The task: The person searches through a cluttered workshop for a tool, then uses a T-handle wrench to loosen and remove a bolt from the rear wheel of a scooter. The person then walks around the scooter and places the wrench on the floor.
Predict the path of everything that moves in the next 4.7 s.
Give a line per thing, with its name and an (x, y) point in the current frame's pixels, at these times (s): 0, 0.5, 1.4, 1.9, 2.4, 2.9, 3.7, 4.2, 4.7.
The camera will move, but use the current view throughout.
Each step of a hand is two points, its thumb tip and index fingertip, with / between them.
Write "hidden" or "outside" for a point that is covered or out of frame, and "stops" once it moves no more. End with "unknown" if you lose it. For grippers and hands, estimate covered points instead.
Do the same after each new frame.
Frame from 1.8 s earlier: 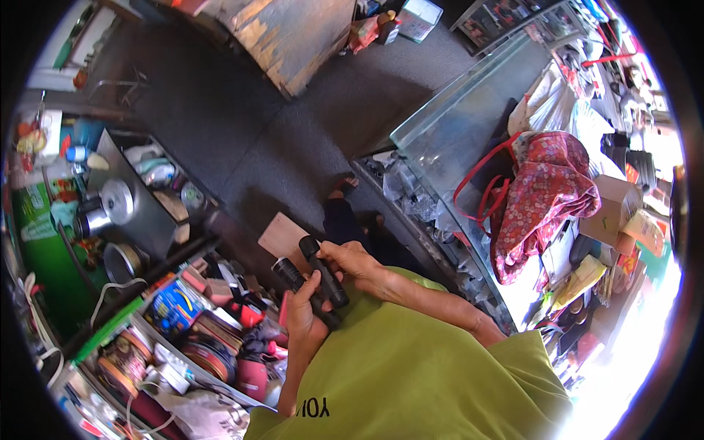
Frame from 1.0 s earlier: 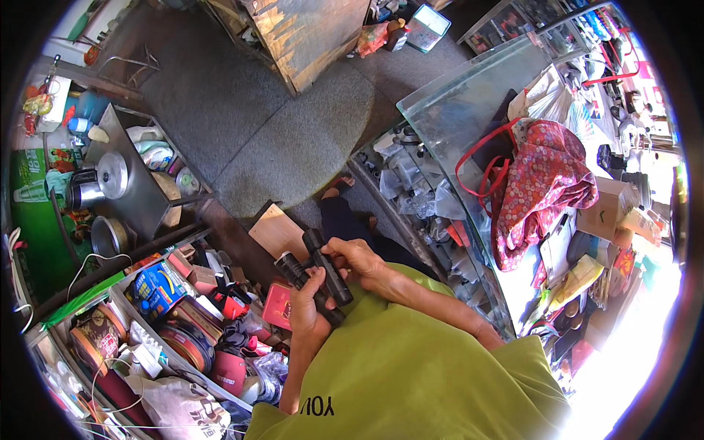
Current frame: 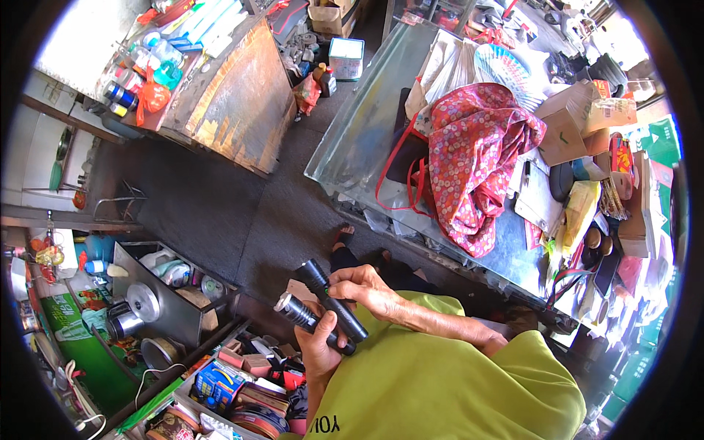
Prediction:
black flashlight with silver rim: (315, 323) (321, 324) (411, 207) (550, 234) (531, 215) (528, 216) (523, 231) (527, 229) (567, 220)
black Philips flashlight: (332, 300) (337, 300) (439, 215) (550, 246) (535, 229) (532, 228) (528, 238) (533, 240) (607, 201)
smartphone: hidden hidden (624, 281) (606, 273) (610, 265) (608, 261) (604, 267) stops
left hand: (330, 314)/(322, 318) (336, 313)/(325, 314) (426, 243)/(441, 204) (553, 252)/(546, 235) (536, 234)/(534, 215) (536, 232)/(524, 217) (530, 242)/(520, 229) (534, 244)/(525, 231) (579, 239)/(571, 232)
right hand: (334, 290)/(329, 295) (338, 288)/(331, 293) (604, 267)/(605, 267) (596, 281)/(599, 290) (591, 269)/(607, 280) (592, 267)/(607, 277) (596, 284)/(604, 292) (612, 284)/(621, 294) (609, 191)/(603, 187)

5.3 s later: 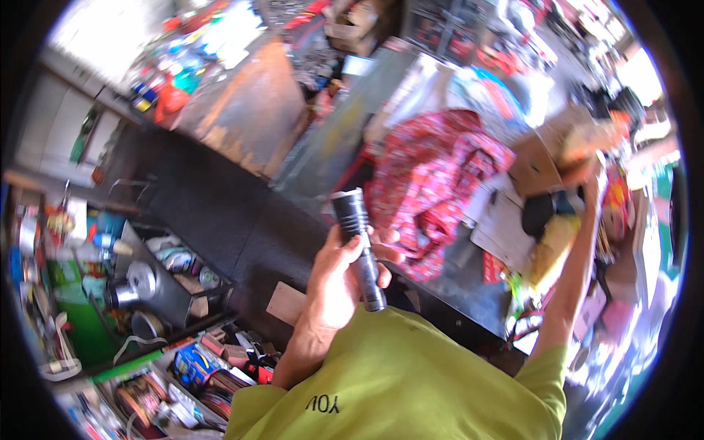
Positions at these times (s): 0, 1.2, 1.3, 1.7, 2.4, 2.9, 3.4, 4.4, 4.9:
black flashlight with silver rim: (360, 249) (200, 365) (205, 372) (258, 416) hidden hidden hidden hidden hidden
left hand: (356, 237)/(368, 228) (193, 358)/(200, 355) (197, 365)/(206, 361) (252, 412)/(253, 408) (297, 418)/(290, 408) (236, 418)/(236, 413) (247, 414)/(246, 410) (276, 403)/(271, 396) (269, 409)/(263, 401)
right hand: (586, 134)/(594, 143) (106, 196)/(112, 194) (104, 220)/(111, 218) (118, 372)/(118, 366) outside stops

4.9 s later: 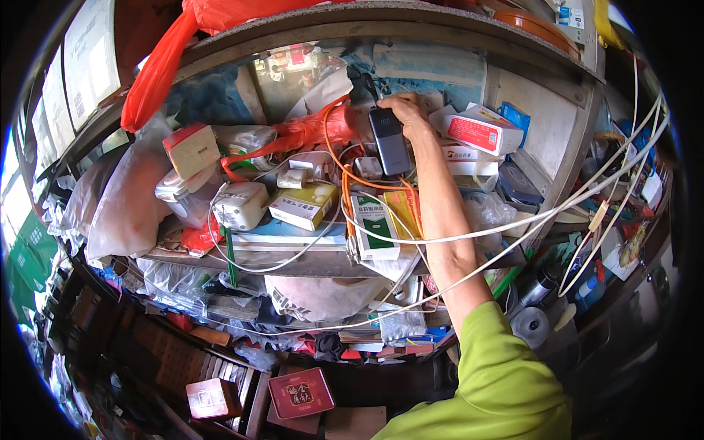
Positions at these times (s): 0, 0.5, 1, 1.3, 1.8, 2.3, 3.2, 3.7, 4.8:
black flashlight with silver rim: hidden hidden (335, 142) (367, 125) (375, 127) (369, 119) (357, 116) (289, 208) (364, 292)
dark blue power bank: (389, 141) (384, 141) (380, 152) (384, 152) (391, 153) (398, 154) (388, 150) (382, 139) (382, 139)
white charging cable: hidden (396, 85) (400, 89) (403, 92) (420, 74) (477, 115) (557, 194) (538, 219) (489, 251)
left hand: outside outside (369, 153)/(352, 150) (388, 124)/(370, 131) (397, 132)/(375, 135) (389, 124)/(369, 127) (378, 122)/(365, 125) (323, 188)/(317, 204) (339, 290)/(373, 258)
right hand: (379, 103)/(382, 103) (378, 99)/(380, 101) (372, 113)/(373, 111) (378, 113)/(376, 109) (392, 82)/(392, 90) (485, 116)/(478, 128) (572, 180)/(566, 166) (551, 185)/(537, 154) (443, 226)/(434, 213)

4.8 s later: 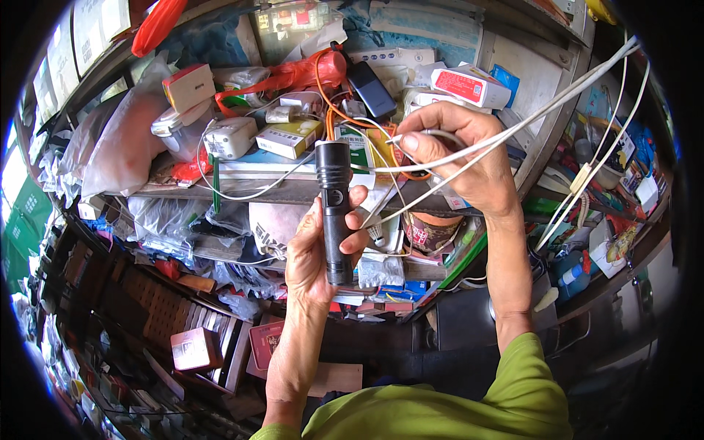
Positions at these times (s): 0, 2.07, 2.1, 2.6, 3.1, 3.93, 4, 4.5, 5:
black flashlight with silver rim: (336, 211) (346, 132) (345, 132) (338, 136) (342, 137) (339, 143) (339, 142) (345, 175) (339, 190)
white charging cable: (438, 134) (382, 104) (381, 105) (373, 105) (380, 99) (370, 113) (369, 112) (401, 107) (364, 159)
left hand: (310, 205)/(347, 180) (326, 118)/(341, 104) (326, 118)/(340, 104) (320, 121)/(333, 106) (320, 125)/(342, 109) (322, 129)/(334, 113) (322, 129)/(334, 113) (333, 157)/(362, 157) (333, 162)/(362, 162)
right hand: (410, 141)/(404, 132) (364, 112)/(368, 109) (363, 114)/(366, 109) (353, 116)/(358, 119) (359, 108)/(362, 116) (355, 124)/(358, 117) (355, 123)/(358, 115) (391, 121)/(378, 111) (379, 157)/(369, 150)

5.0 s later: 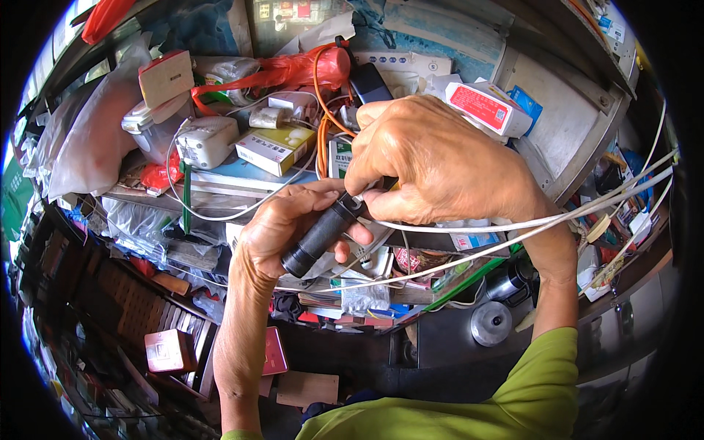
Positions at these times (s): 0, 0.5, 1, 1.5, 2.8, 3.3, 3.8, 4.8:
black flashlight with silver rim: (332, 225) (333, 223) (328, 208) (316, 165) hidden hidden hidden hidden
white charging cable: (368, 195) (365, 180) (362, 164) (358, 143) hidden hidden hidden hidden
left hand: (328, 192)/(363, 192) (329, 189)/(359, 189) (317, 179)/(345, 165) (306, 146)/(317, 131) (426, 103)/(414, 95) (344, 98)/(348, 83) outside outside
right hand: (388, 195)/(376, 183) (362, 205)/(369, 185) (357, 179)/(365, 158) (352, 151)/(359, 136) (446, 104)/(445, 98) (438, 90)/(428, 76) (472, 271)/(445, 231) unknown

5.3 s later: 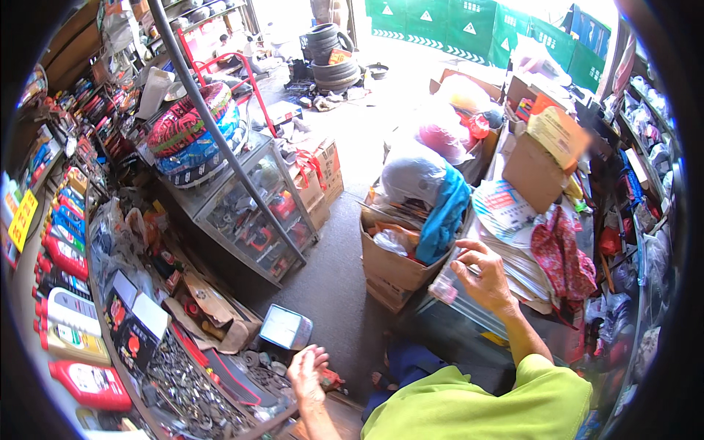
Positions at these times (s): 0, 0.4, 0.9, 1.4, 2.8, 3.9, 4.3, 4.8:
left hand: (311, 351)/(315, 346) (327, 275)/(333, 278) (288, 201)/(292, 206) (333, 136)/(336, 140) (283, 76)/(285, 77) (248, 60)/(250, 62) (242, 63)/(243, 66) (260, 63)/(260, 65)
right hand: (457, 266)/(460, 264) (404, 193)/(409, 196) (347, 158)/(352, 161) (378, 125)/(385, 128) (329, 84)/(331, 85) (285, 54)/(286, 55) (274, 70)/(276, 71) (264, 86)/(264, 87)

